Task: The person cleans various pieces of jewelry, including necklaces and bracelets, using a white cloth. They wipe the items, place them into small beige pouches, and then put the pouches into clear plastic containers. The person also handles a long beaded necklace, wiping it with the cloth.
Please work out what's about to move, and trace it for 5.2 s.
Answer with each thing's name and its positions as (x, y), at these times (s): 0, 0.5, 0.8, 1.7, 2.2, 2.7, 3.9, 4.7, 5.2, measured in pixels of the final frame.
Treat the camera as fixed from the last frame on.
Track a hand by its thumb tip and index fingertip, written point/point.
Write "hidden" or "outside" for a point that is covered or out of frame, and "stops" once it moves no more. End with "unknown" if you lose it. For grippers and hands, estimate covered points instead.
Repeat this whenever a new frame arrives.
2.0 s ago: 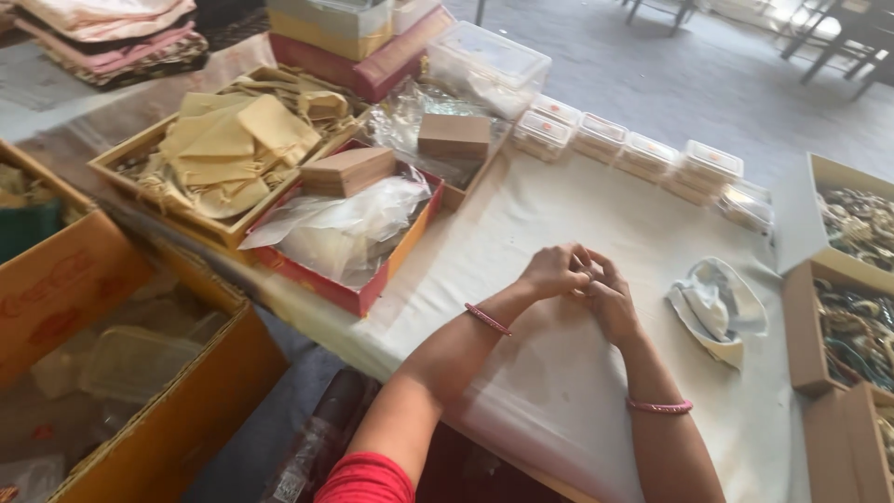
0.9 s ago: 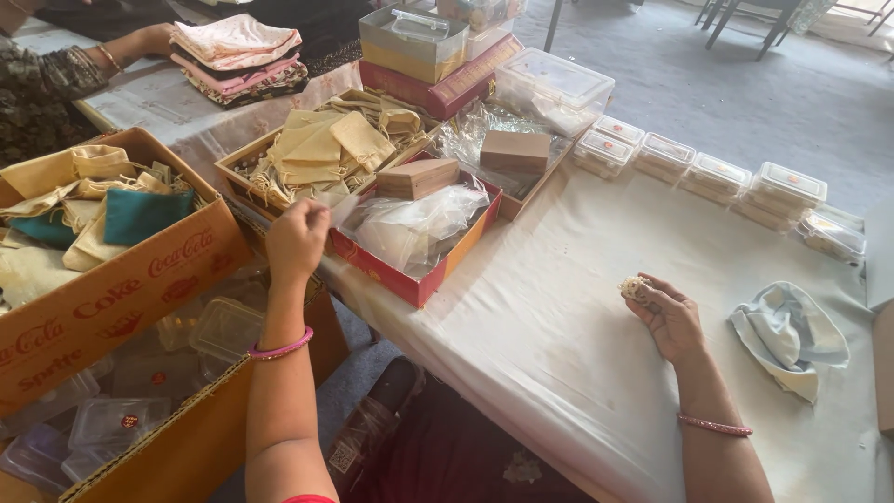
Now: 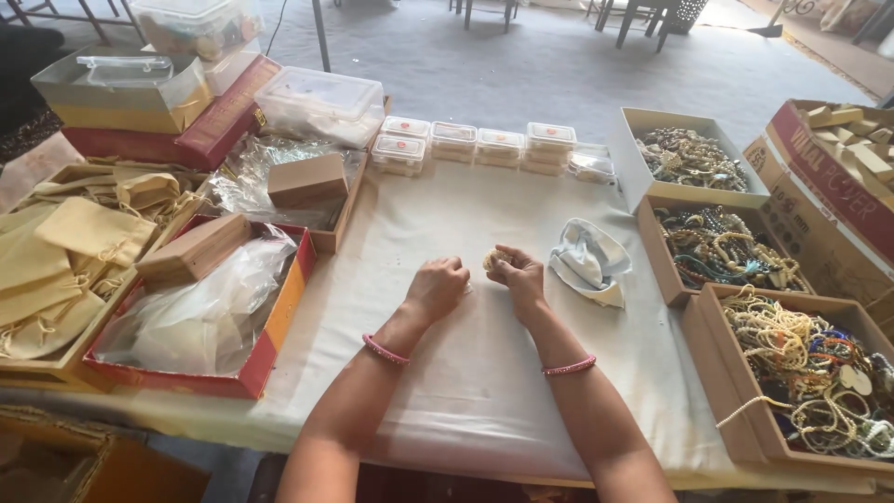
cream beaded bracelet: (493, 260) (485, 266) (470, 270) (466, 275) (468, 277) (470, 280) (466, 276) (468, 282) hidden
left hand: (461, 280)/(461, 275) (457, 270)/(456, 269) (459, 258)/(452, 261) (458, 261)/(456, 263) (462, 265)/(455, 265) (462, 265)/(457, 261) (461, 266)/(456, 251) (464, 266)/(454, 251) (470, 281)/(468, 252)
right hand: (496, 257)/(497, 245) (485, 261)/(486, 251) (468, 271)/(467, 261) (467, 270)/(463, 270) (464, 272)/(459, 270) (472, 269)/(461, 269) stops

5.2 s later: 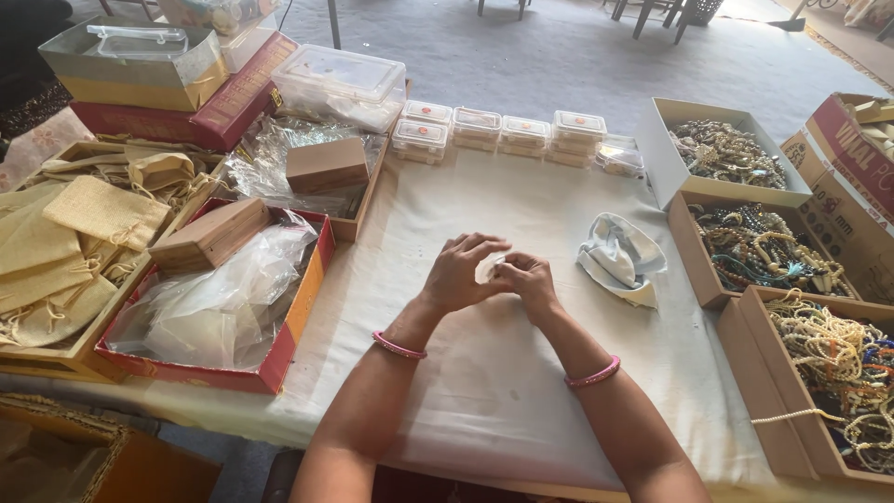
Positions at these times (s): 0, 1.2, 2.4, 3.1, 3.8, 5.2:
cream beaded bracelet: hidden (509, 299) (475, 254) (469, 249) (464, 255) (475, 255)
small clear plastic bag: (490, 267) (462, 256) (478, 256) (469, 251) (464, 255) (474, 250)
left hand: (502, 277)/(500, 247) (478, 253)/(465, 240) (489, 255)/(476, 235) (471, 248)/(447, 209) (465, 251)/(452, 212) (487, 252)/(491, 242)
right hand: (500, 263)/(495, 265) (499, 282)/(494, 277) (466, 246)/(468, 229) (459, 266)/(464, 227) (466, 255)/(464, 248) (485, 237)/(480, 231)

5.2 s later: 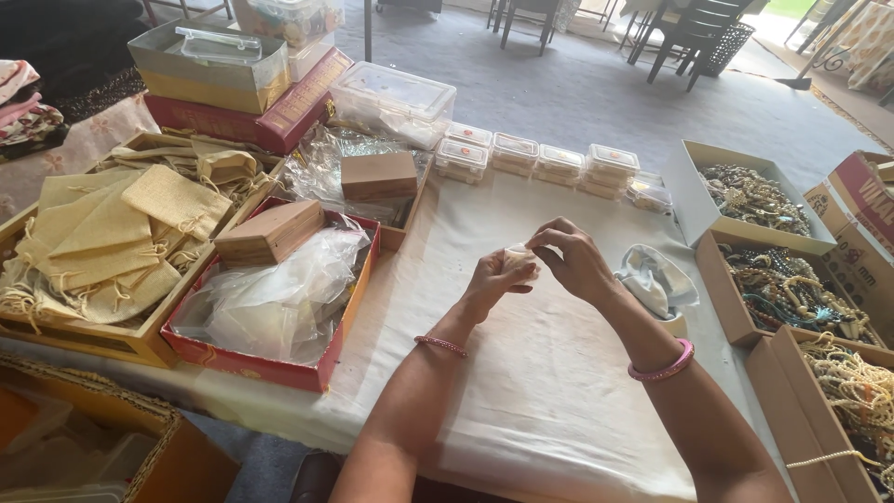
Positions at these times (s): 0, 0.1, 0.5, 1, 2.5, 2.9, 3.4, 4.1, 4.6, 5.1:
cream beaded bracelet: (520, 265) (519, 265) (520, 268) (522, 275) (518, 287) (517, 286) (529, 293) (538, 295) stops
small clear plastic bag: (520, 261) (519, 261) (521, 262) (523, 271) (520, 281) (520, 284) (531, 288) (541, 292) (543, 300) (545, 300)
beige drawstring pouch: (176, 200) (176, 200) (176, 200) (176, 200) (176, 200) (176, 200) (176, 200) (182, 192) (192, 199) (213, 186)
left hand: (531, 264)/(533, 256) (530, 261)/(532, 253) (516, 247)/(527, 247) (523, 252)/(523, 251) (521, 262)/(523, 264) (528, 270)/(530, 271) (525, 249)/(516, 234) (214, 224)/(197, 203) (194, 205)/(187, 200) (222, 189)/(202, 184)
right hand: (534, 249)/(529, 243) (536, 249)/(531, 244) (536, 261)/(534, 240) (531, 268)/(536, 255) (532, 275)/(536, 268) (533, 290)/(537, 282) (549, 280)/(553, 272) (555, 284)/(566, 281) (556, 285)/(560, 273) (557, 286)/(558, 277)

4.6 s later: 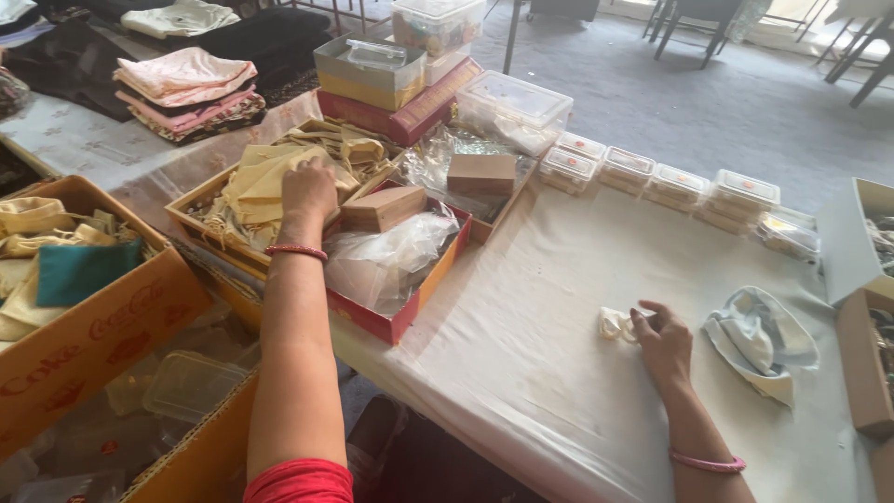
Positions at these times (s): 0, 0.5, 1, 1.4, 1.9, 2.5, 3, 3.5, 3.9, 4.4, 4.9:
cream beaded bracelet: (615, 324) (615, 323) (612, 325) (614, 328) (627, 318) (652, 292) (624, 331) (628, 325) (625, 324) (621, 311) (616, 304)
small clear plastic bag: (619, 324) (620, 325) (616, 327) (619, 330) (632, 319) (657, 295) (623, 333) (628, 328) (625, 325) (620, 313) (616, 306)
beige drawstring pouch: (330, 173) (346, 166) (333, 174) (358, 142) (586, 290) (598, 268) (618, 293) (616, 282) (621, 284) (612, 279) (611, 281)
left hand: (332, 179)/(328, 174) (354, 169)/(341, 164) (327, 152)/(321, 158) (366, 101)/(365, 100) (608, 279)/(596, 255) (604, 276)/(587, 277) (620, 299)/(617, 296) (618, 315)/(632, 304) (611, 309)/(619, 296) (617, 305)/(616, 296) (606, 297)/(609, 285)
right hand: (635, 312)/(644, 302) (636, 313)/(641, 305) (633, 316)/(635, 309) (638, 320)/(639, 312) (655, 314)/(661, 301) (664, 300)/(681, 284) (625, 325)/(633, 319) (637, 312)/(641, 308) (638, 314)/(641, 307) (630, 312)/(625, 291) (617, 308)/(621, 287)

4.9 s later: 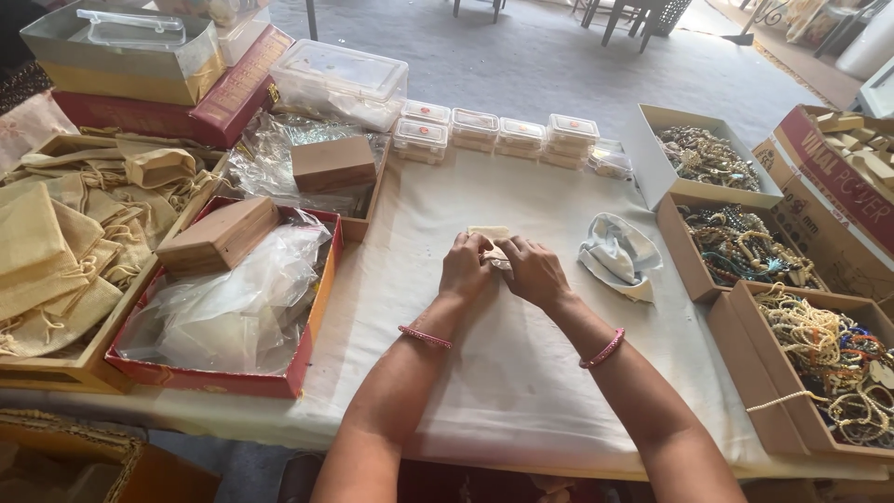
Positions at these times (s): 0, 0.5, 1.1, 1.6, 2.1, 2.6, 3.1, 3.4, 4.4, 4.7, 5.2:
beige drawstring pouch: (490, 242) (490, 244) (489, 242) (494, 243) (518, 241) (547, 241) (500, 264) (500, 264) (508, 267) (516, 266) (517, 263)
left hand: (488, 257)/(487, 245) (491, 256)/(482, 235) (494, 254)/(486, 242) (484, 253)/(484, 249) (487, 229)/(483, 222) (519, 255)/(503, 227) (485, 235)/(485, 220) (473, 227)/(474, 220) (485, 262)/(483, 256) (497, 278)/(503, 262) (501, 284)/(511, 261)
right hand: (501, 265)/(499, 244) (502, 254)/(503, 245) (503, 252)/(502, 241) (500, 261)/(502, 251) (544, 231)/(547, 231) (554, 232)/(556, 223) (506, 266)/(515, 225) (492, 285)/(497, 244) (534, 281)/(533, 275) (530, 282)/(518, 266) (521, 277)/(517, 271)

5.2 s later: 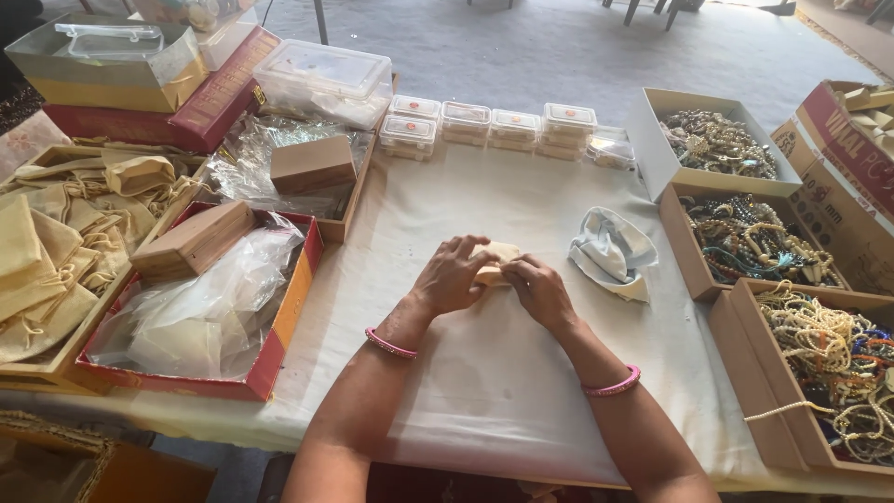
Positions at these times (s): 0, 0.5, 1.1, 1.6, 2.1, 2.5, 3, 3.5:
beige drawstring pouch: (496, 263) (506, 284) (498, 267) (515, 237) (486, 280) (488, 278) (494, 278) (500, 277)
left hand: (483, 283)/(493, 259) (483, 248)/(486, 225) (496, 259)/(496, 249) (468, 229)/(480, 227) (468, 278)/(478, 269) (474, 280)/(479, 275) (490, 297)/(482, 287) (495, 277)/(485, 264)
right hand: (506, 276)/(502, 270) (524, 246)/(520, 238) (506, 256)/(505, 243) (520, 226)/(520, 227) (496, 289)/(493, 284) (498, 286)/(494, 281) (505, 290)/(501, 285) (502, 281)/(504, 261)

